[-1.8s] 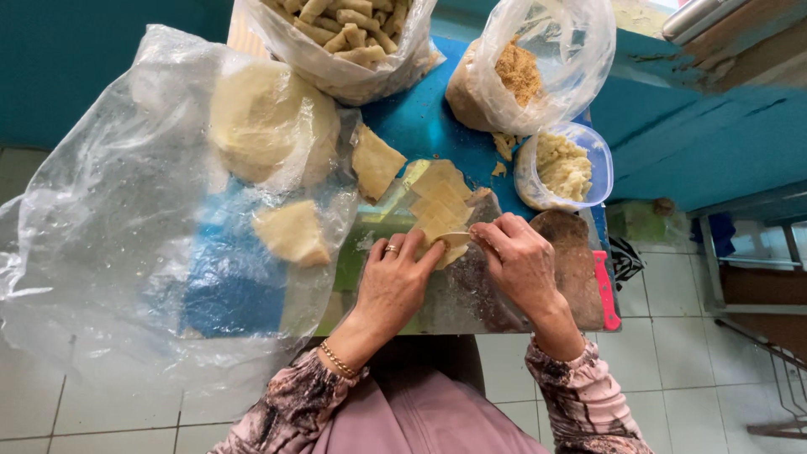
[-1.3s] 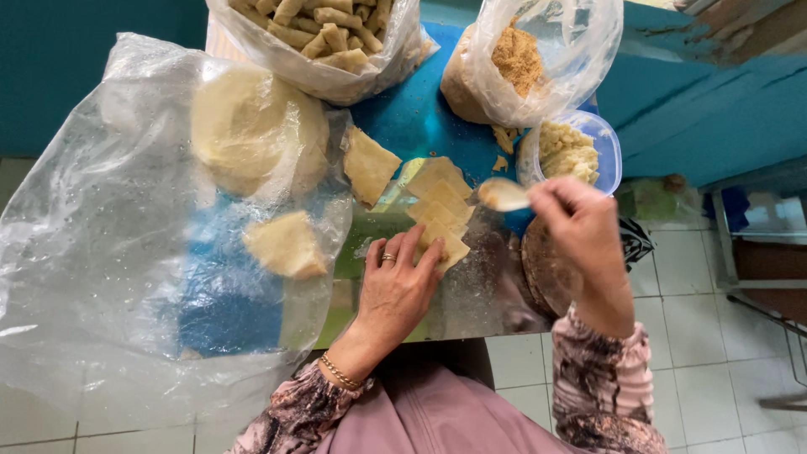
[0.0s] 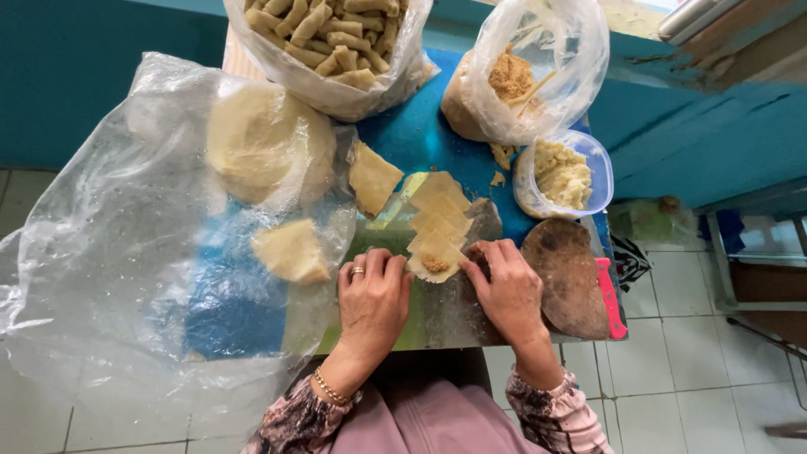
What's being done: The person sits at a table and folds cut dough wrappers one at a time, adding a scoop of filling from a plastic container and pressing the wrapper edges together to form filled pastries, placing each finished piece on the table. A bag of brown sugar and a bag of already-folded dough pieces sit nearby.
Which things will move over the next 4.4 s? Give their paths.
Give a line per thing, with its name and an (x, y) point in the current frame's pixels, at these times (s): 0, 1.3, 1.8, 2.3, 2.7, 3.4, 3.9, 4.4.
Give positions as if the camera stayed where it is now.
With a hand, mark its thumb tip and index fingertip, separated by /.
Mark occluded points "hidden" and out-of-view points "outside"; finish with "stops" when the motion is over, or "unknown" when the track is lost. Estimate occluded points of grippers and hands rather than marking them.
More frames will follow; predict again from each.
thin dough wrapper: (434, 262) (429, 266) (429, 260) (428, 256) (431, 256) (427, 253) (429, 250) (423, 290)
left hand: (409, 277)/(402, 266) (417, 283)/(422, 271) (412, 280)/(421, 266) (415, 275)/(421, 263) (422, 268)/(423, 261) (419, 255)/(419, 253) (418, 262)/(421, 256) (411, 312)/(411, 309)
right hand: (466, 260)/(476, 253) (435, 283)/(436, 261) (448, 285)/(435, 261) (438, 270)/(435, 258) (437, 260)/(438, 254) (437, 259)/(435, 253) (434, 256)/(437, 250) (430, 309)/(432, 304)

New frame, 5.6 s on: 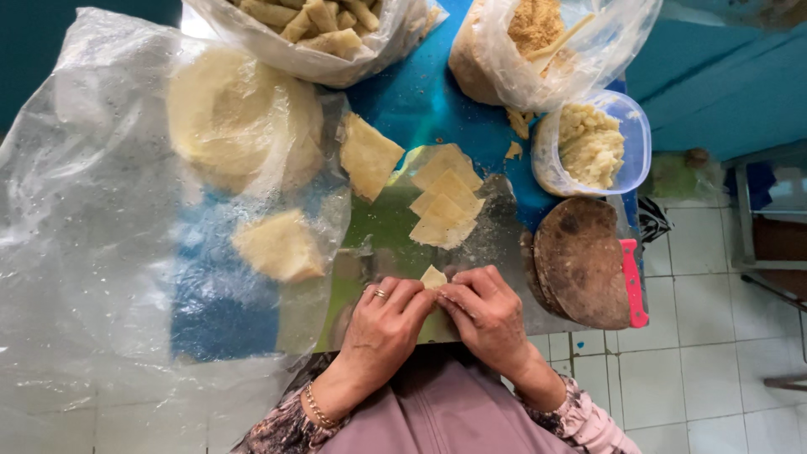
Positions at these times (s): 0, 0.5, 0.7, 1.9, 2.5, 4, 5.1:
stack of cut dough wrappers: (369, 155) (369, 155) (369, 155) (369, 155) (369, 155) (371, 129) (382, 129)
left hand: (425, 309)/(432, 293) (428, 303)/(428, 290) (413, 303)/(425, 288) (420, 277)/(416, 274) (429, 296)/(426, 276) (427, 276)/(427, 272) (427, 273)/(426, 269)
right hand: (444, 299)/(444, 289) (443, 299)/(446, 288) (442, 291)/(444, 279) (435, 290)/(437, 268) (440, 303)/(433, 283) (373, 158)/(384, 124) (397, 126)/(398, 99)

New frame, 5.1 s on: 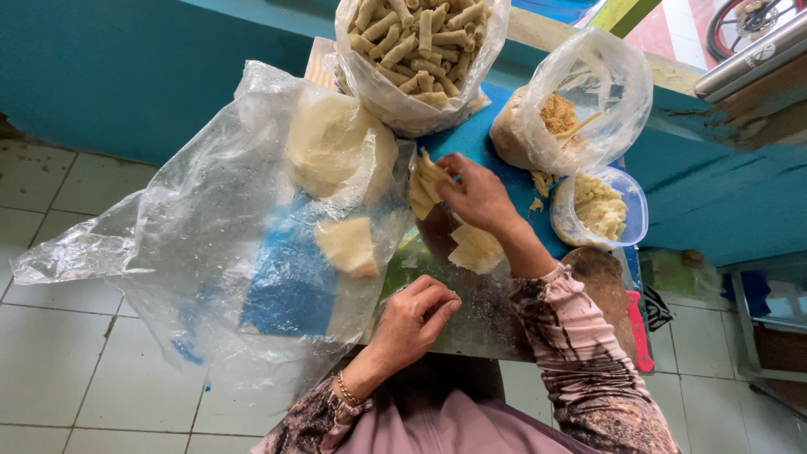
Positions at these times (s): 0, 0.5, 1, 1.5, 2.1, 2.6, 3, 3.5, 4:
stack of cut dough wrappers: (426, 185) (419, 186) (442, 173) (441, 266) (446, 287) (452, 296) (456, 306) (403, 300) (438, 166)
thin dough wrapper: hidden hidden hidden hidden hidden hidden (473, 293) (489, 333) (468, 348)
left hand: (456, 303)/(454, 301) (457, 306)/(456, 305) (453, 303)/(453, 300) (424, 274)/(447, 261) (431, 286)/(445, 268) (450, 312)/(452, 279) (449, 311)/(454, 281) (389, 306)/(396, 269) (432, 165)/(433, 139)
right hand: (439, 184)/(442, 164) (412, 214)/(427, 176) (445, 185)/(455, 164) (466, 287)/(458, 252) (455, 314)/(459, 295) (474, 298)/(473, 291) (488, 294)/(478, 291) (498, 333)/(490, 329) (473, 353)/(467, 351)

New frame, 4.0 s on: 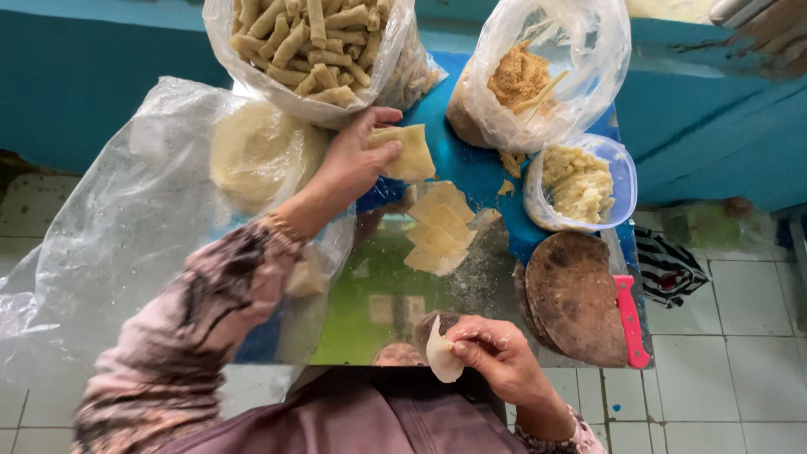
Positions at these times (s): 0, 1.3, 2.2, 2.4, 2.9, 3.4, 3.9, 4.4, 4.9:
small cream plastic spoon: (542, 92) (542, 92) (542, 92) (542, 92) (542, 92) (542, 92) (542, 92) (560, 97) (583, 95)
thin dough wrapper: (443, 351) (439, 292) stops
left hand: (399, 151)/(398, 120) (412, 322)/(424, 303) (421, 324)/(429, 306) (422, 327)/(431, 306) (424, 324)/(432, 303) (424, 319)/(433, 301) (423, 319)/(431, 301) (427, 335)/(429, 320) (455, 352)/(455, 325)
right hand: (458, 349)/(452, 348) (502, 291)/(499, 268) (533, 256)/(535, 231) (488, 302)/(458, 277) (515, 218)/(472, 199) (519, 238)/(494, 219) (575, 218)/(582, 194) (560, 93)/(571, 87) (604, 91)/(602, 96)

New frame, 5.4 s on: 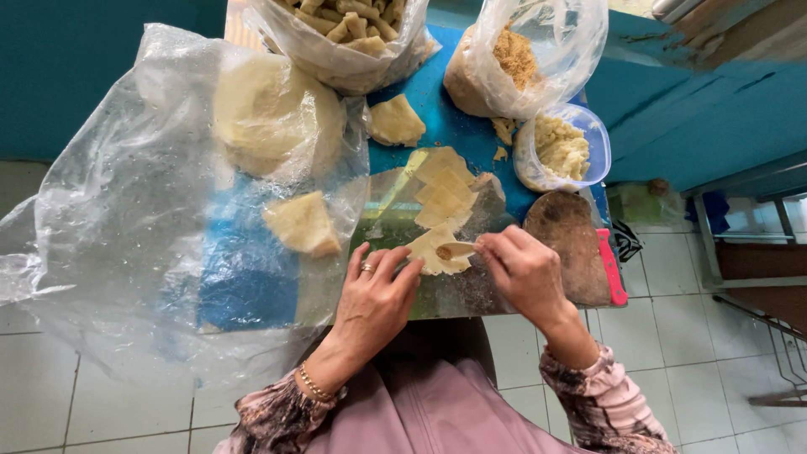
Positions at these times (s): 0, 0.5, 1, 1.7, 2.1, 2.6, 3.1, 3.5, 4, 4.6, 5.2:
small cream plastic spoon: (464, 248) (479, 242) (521, 45) (502, 59) (502, 59) (502, 59) (502, 59) (502, 59) (502, 59) (502, 59) hidden
thin dough wrapper: (440, 252) (440, 252) (440, 252) (438, 254) (437, 246) (436, 267) (436, 266) (439, 265) (439, 262) (432, 251) outside
left hand: (412, 281)/(419, 260) (414, 275)/(421, 257) (407, 265)/(407, 255) (421, 271)/(424, 254) (415, 275)/(427, 264) (425, 286)/(428, 284) (422, 294)/(429, 286) (427, 275)/(425, 273) (429, 274)/(428, 270) (423, 261)/(426, 242) (424, 263)/(430, 250)
right hand: (480, 249)/(482, 242) (500, 246)/(500, 234) (530, 71)/(539, 41) (449, 271)/(458, 257) (442, 279)/(440, 259) (441, 290)/(443, 282) (441, 287)/(443, 281) (439, 287)/(443, 277) (444, 277)/(448, 268) (434, 287)/(439, 250) outside

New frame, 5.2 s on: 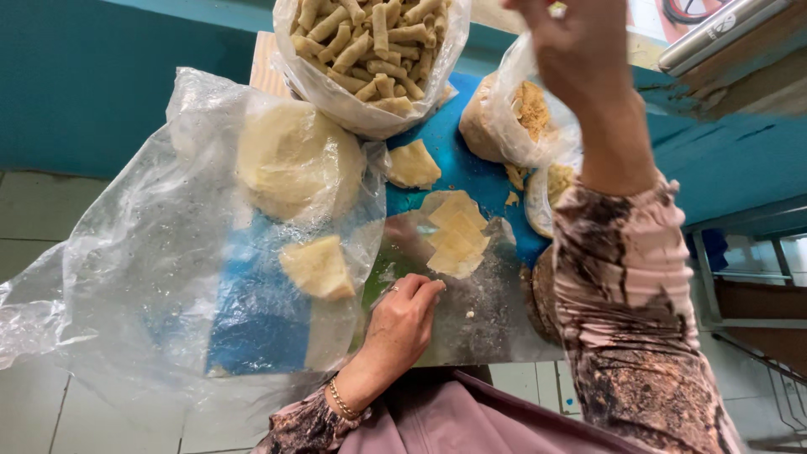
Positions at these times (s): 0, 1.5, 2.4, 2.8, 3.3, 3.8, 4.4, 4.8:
small cream plastic spoon: hidden (536, 85) (547, 104) (511, 184) (469, 243) (506, 191) (549, 114) (549, 114)
left hand: (432, 301)/(439, 288) (438, 306)/(440, 296) (440, 307)/(442, 298) (426, 269)/(430, 259) (431, 264)/(449, 244) (429, 270)/(444, 245) (427, 256)/(423, 251) (438, 250)/(438, 244)
right hand: outside/(525, 1) (552, 84)/(543, 84) (557, 94)/(556, 98) (532, 183)/(527, 179) (495, 255)/(483, 234) (540, 201)/(525, 186) (477, 253)/(486, 249) (461, 251)/(465, 240)

